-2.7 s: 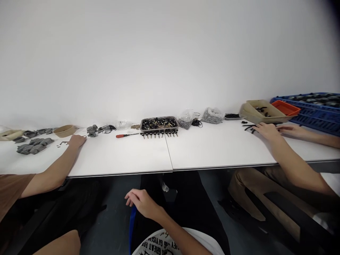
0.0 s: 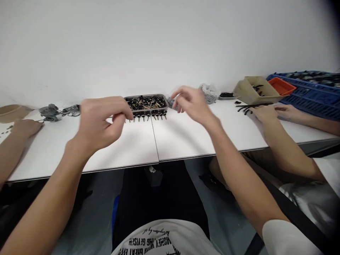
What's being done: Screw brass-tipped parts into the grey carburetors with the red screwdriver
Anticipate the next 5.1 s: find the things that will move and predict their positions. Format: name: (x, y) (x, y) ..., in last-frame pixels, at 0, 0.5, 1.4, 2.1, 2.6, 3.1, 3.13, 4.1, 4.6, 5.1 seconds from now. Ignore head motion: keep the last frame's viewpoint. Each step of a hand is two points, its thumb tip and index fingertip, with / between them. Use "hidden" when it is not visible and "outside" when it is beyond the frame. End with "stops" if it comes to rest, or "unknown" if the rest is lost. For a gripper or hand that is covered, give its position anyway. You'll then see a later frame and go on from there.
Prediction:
left hand: (123, 113)/(133, 122) (136, 115)/(140, 119) (134, 123)/(138, 127) (120, 118)/(120, 121) (125, 120)/(118, 121) (125, 117)/(119, 121) (124, 117)/(119, 121) (128, 121)/(126, 125) (138, 123)/(135, 127) (141, 126)/(139, 130)
right hand: (178, 98)/(171, 100) (149, 120)/(147, 120) (151, 121)/(148, 119) (152, 117)/(149, 119) (151, 116)/(149, 118) (152, 116)/(150, 120) (152, 116)/(150, 119) (152, 116)/(150, 119) (150, 124)/(147, 122) (147, 126)/(144, 121)

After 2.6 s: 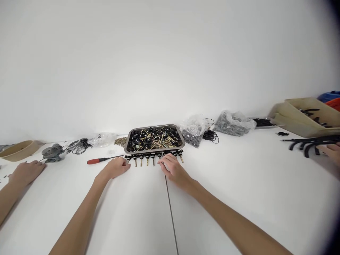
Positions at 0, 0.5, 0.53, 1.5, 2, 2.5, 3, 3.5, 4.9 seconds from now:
left hand: (130, 164)/(120, 167) (129, 161)/(121, 167) (129, 160)/(121, 167) (132, 167)/(130, 172) (145, 171)/(141, 177) (149, 175)/(146, 181) (149, 174)/(144, 180) (137, 161)/(130, 167) (138, 163)/(132, 170)
right hand: (161, 164)/(159, 167) (163, 164)/(161, 167) (163, 164)/(161, 167) (164, 163)/(160, 166) (161, 173)/(157, 169) (157, 177)/(153, 168) (157, 177)/(153, 169) (161, 172)/(156, 166) (162, 171)/(161, 168)

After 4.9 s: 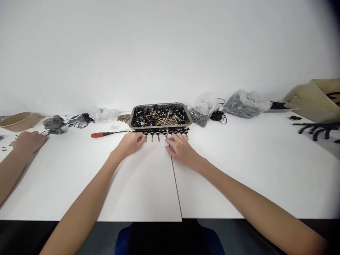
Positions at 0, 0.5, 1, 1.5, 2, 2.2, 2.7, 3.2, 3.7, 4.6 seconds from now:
left hand: (144, 137)/(138, 143) (145, 138)/(139, 143) (145, 138)/(139, 143) (145, 137)/(138, 142) (145, 137)/(138, 142) (145, 137)/(139, 142) (145, 138)/(139, 143) (140, 133)/(134, 139) (122, 128)/(116, 135) (124, 130)/(114, 135)
right hand: (168, 146)/(166, 144) (167, 148)/(164, 143) (174, 137)/(169, 134) (189, 125)/(191, 133) (176, 141)/(176, 143) (175, 141)/(174, 140) (175, 140)/(173, 141) (178, 133)/(182, 142) (174, 138)/(182, 146) (179, 146)/(184, 144)

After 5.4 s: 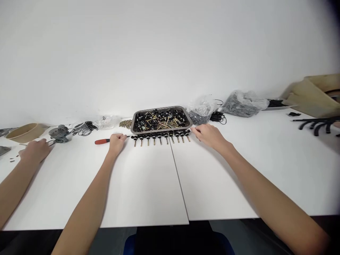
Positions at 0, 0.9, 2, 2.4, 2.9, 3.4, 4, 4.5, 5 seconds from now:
right hand: (192, 129)/(200, 137) (189, 135)/(196, 142) (184, 138)/(188, 143) (180, 139)/(182, 141) stops

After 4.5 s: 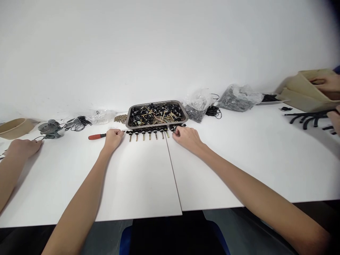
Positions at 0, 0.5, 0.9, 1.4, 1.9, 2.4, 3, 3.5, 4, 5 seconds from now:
right hand: (176, 133)/(177, 136) (175, 133)/(177, 135) (176, 133)/(177, 135) (176, 133)/(178, 136) (178, 130)/(181, 134) (175, 136)/(177, 137) (184, 123)/(184, 128) (175, 132)/(175, 134) (171, 136)/(167, 135) (170, 136)/(167, 134)

